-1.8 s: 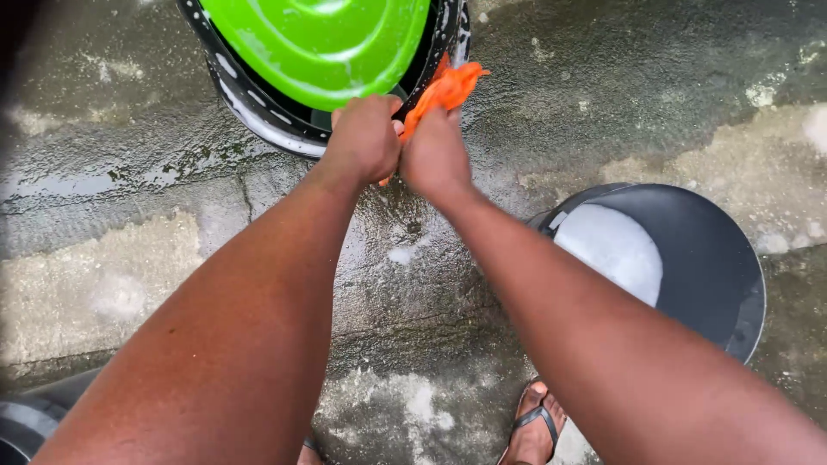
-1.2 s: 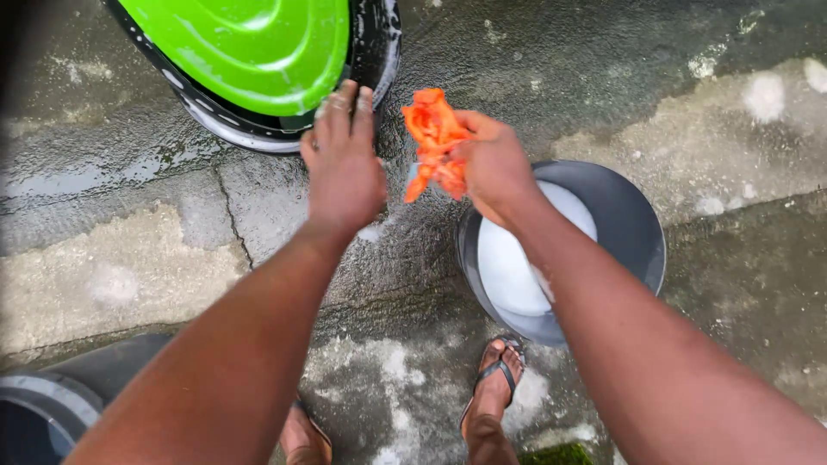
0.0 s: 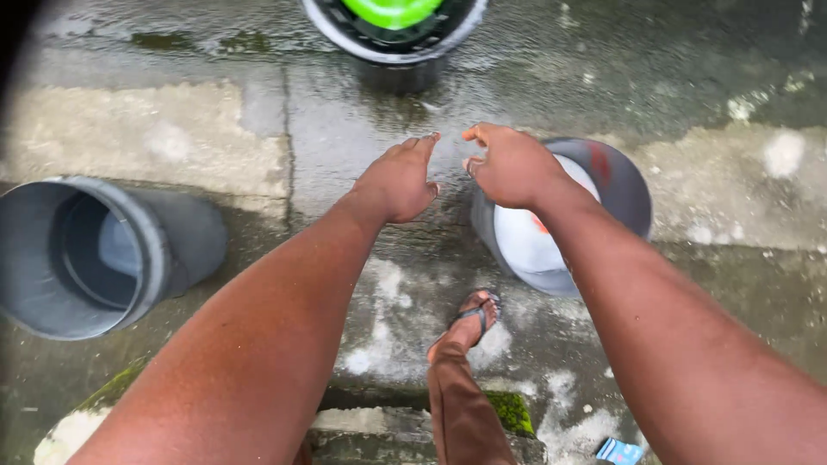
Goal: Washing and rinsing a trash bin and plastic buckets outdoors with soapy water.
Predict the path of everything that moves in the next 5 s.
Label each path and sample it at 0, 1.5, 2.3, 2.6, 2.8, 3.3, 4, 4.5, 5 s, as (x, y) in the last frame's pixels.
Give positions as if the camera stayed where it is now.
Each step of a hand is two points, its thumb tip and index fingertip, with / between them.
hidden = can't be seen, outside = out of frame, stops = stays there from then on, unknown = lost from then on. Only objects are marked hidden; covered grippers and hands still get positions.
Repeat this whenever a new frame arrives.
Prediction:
clear plastic container: (120, 243) (120, 243) (115, 296) (102, 274) (109, 267) (92, 259) (234, 198) (424, 61) outside
black bin lid with green swing flap: (393, 15) (393, 15) (393, 15) (393, 15) (393, 15) (393, 15) (393, 15) (393, 15) outside
left hand: (435, 189)/(432, 133) (166, 277)/(148, 253) (148, 269)/(140, 269) (155, 289)/(172, 295) (163, 292)/(177, 296) (101, 276)/(111, 259) (204, 194)/(205, 167) (334, 117)/(317, 75) (316, 6)/outside
right hand: (467, 164)/(468, 137) (197, 229)/(223, 208) (173, 293)/(177, 293) (156, 296)/(154, 298) (160, 296)/(155, 300) (187, 234)/(206, 213) (336, 220)/(338, 171) (474, 87)/(486, 53) outside

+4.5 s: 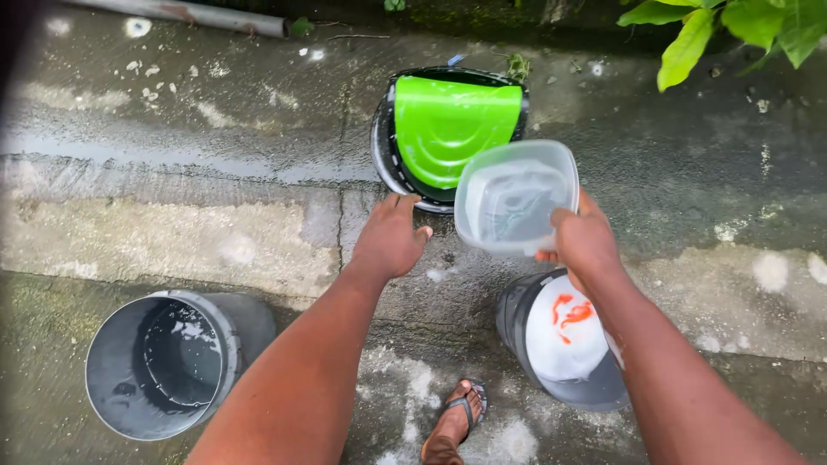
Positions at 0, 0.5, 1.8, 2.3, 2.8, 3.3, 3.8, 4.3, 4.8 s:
clear plastic container: (516, 198) (525, 142) (465, 140) (521, 136) (586, 154) (586, 128) (587, 114) (598, 140) (570, 153)
black bin lid with green swing flap: (456, 133) (439, 124) (435, 142) (449, 142) (450, 150) (432, 147) (431, 147) (427, 148) (418, 141)
left hand: (428, 231)/(413, 196) (415, 144)/(418, 100) (389, 156)/(410, 97) (416, 147)/(451, 106) (467, 156)/(493, 111) (500, 137)/(504, 104) (530, 134)/(497, 110) (506, 153)/(495, 149) (469, 176)/(471, 165)
right hand: (553, 216)/(556, 186) (558, 152)/(580, 137) (492, 146)/(519, 141) (531, 154)/(596, 130) (611, 163)/(647, 162) (604, 135)/(667, 108) (582, 145)/(656, 79) (618, 155)/(679, 130) (594, 169)/(643, 147)

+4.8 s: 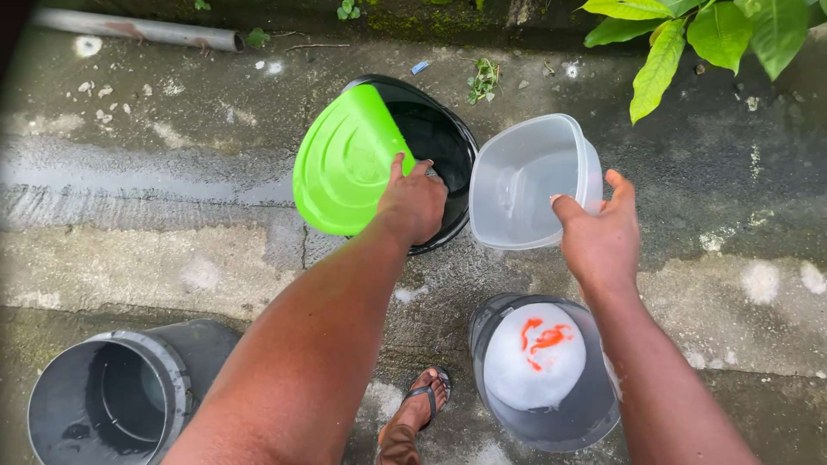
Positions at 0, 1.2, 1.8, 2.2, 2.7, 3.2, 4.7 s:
clear plastic container: (534, 182) (145, 268) (76, 373) (103, 361) (131, 386) (224, 292) (361, 288)
left hand: (429, 204)/(434, 190) (119, 323)/(98, 266) (56, 403)/(33, 358) (66, 409)/(44, 370) (50, 406)/(32, 369) (125, 327)/(110, 289) (257, 304)/(248, 248)
right hand: (558, 203)/(613, 174) (153, 277)/(205, 232) (91, 381)/(98, 320) (131, 386)/(103, 341) (163, 376)/(162, 340) (249, 316)/(266, 282) (387, 298)/(393, 298)

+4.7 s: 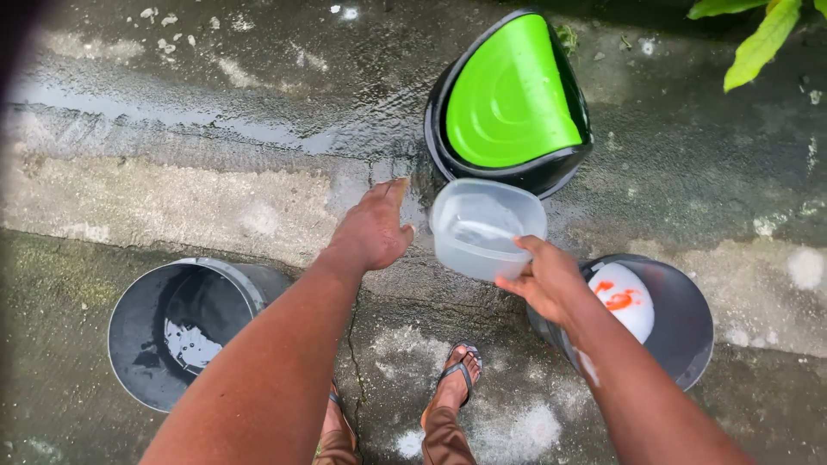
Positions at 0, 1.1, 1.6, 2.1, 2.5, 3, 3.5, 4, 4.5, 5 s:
clear plastic container: (487, 230) (575, 227) (577, 254) (557, 217) (611, 222) (624, 175) (617, 199) (603, 153) (564, 177) (577, 183)
black bin lid with green swing flap: (513, 101) (513, 101) (513, 101) (513, 101) (509, 98) (485, 102) (475, 112) (458, 125) (462, 119) (479, 117)
left hand: (409, 230)/(397, 177) (480, 222)/(478, 201) (453, 226)/(448, 204) (460, 223)/(467, 191) (526, 187)/(548, 137) (534, 184)/(545, 139) (498, 187)/(488, 185) (500, 201)/(500, 192) (488, 208)/(490, 201) (485, 210)/(480, 204)
right hand: (522, 239)/(515, 243) (613, 230)/(639, 225) (603, 254)/(631, 246) (590, 227)/(603, 221) (643, 212)/(674, 213) (663, 162)/(673, 179) (642, 185)/(667, 191) (605, 145)/(659, 134) (557, 184)/(612, 140) (581, 194)/(640, 159)

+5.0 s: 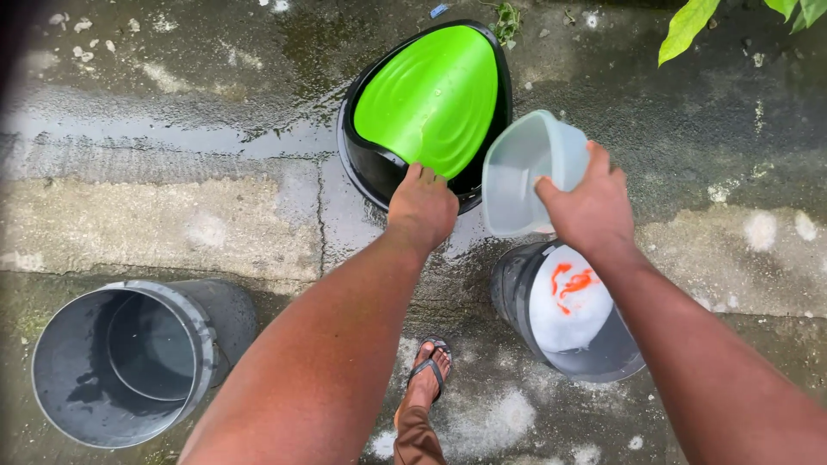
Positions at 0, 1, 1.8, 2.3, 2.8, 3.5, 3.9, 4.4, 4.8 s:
clear plastic container: (534, 173) (536, 133) (371, 171) (348, 143) (367, 123) (376, 147) (376, 176) (377, 179) (364, 192)
black bin lid with green swing flap: (429, 110) (385, 108) (223, 169) (231, 203) (253, 174) (269, 180) (248, 182) (263, 175) (263, 180)
left hand: (443, 211)/(438, 205) (357, 173)/(369, 145) (127, 197)/(198, 205) (139, 225)/(202, 224) (236, 279)/(236, 247) (283, 277)/(280, 275) (265, 284)/(263, 269) (278, 263)/(280, 253) (258, 270)/(254, 252)
right hand: (538, 185)/(598, 139) (561, 199)/(535, 164) (402, 227)/(402, 190) (378, 204)/(382, 188) (398, 190)/(397, 191) (389, 219)/(389, 209) (373, 236)/(372, 217) (375, 240)/(380, 223) (363, 242)/(372, 223)

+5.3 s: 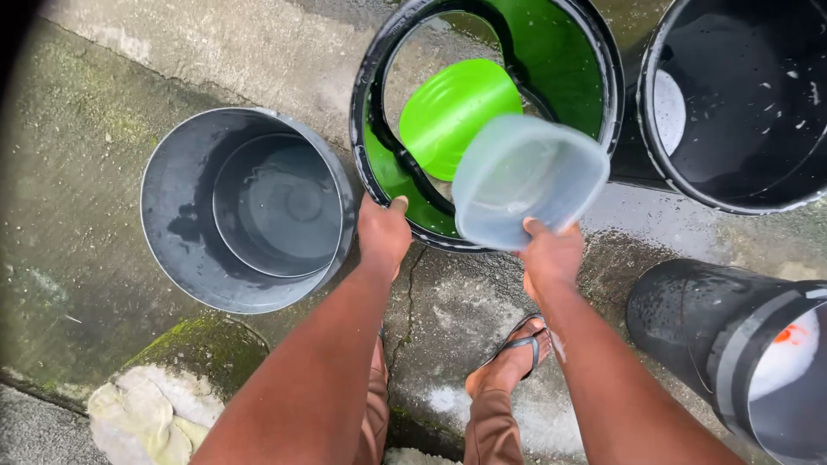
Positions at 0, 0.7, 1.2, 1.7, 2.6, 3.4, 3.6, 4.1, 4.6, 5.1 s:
clear plastic container: (529, 181) (560, 248) (550, 228) (532, 236) (549, 242) (532, 196) (505, 171) (368, 113) (283, 170) (308, 180)
black bin lid with green swing flap: (482, 119) (510, 178) (494, 162) (488, 207) (504, 232) (462, 232) stops
left hand: (403, 198)/(384, 182) (388, 165)/(408, 174) (360, 155)/(404, 168) (384, 155)/(394, 168) (506, 271)/(516, 241) (503, 206)/(474, 183) (451, 180)/(440, 161) (284, 148)/(307, 145) (236, 177)/(226, 179) (202, 169)/(222, 173)
right hand: (525, 216)/(540, 198) (564, 263)/(571, 244) (558, 250)/(565, 231) (559, 256)/(585, 251) (551, 231)/(553, 226) (513, 245)/(515, 230) (518, 190)/(530, 163) (401, 119)/(413, 82) (310, 199)/(289, 139) (343, 185)/(344, 151)

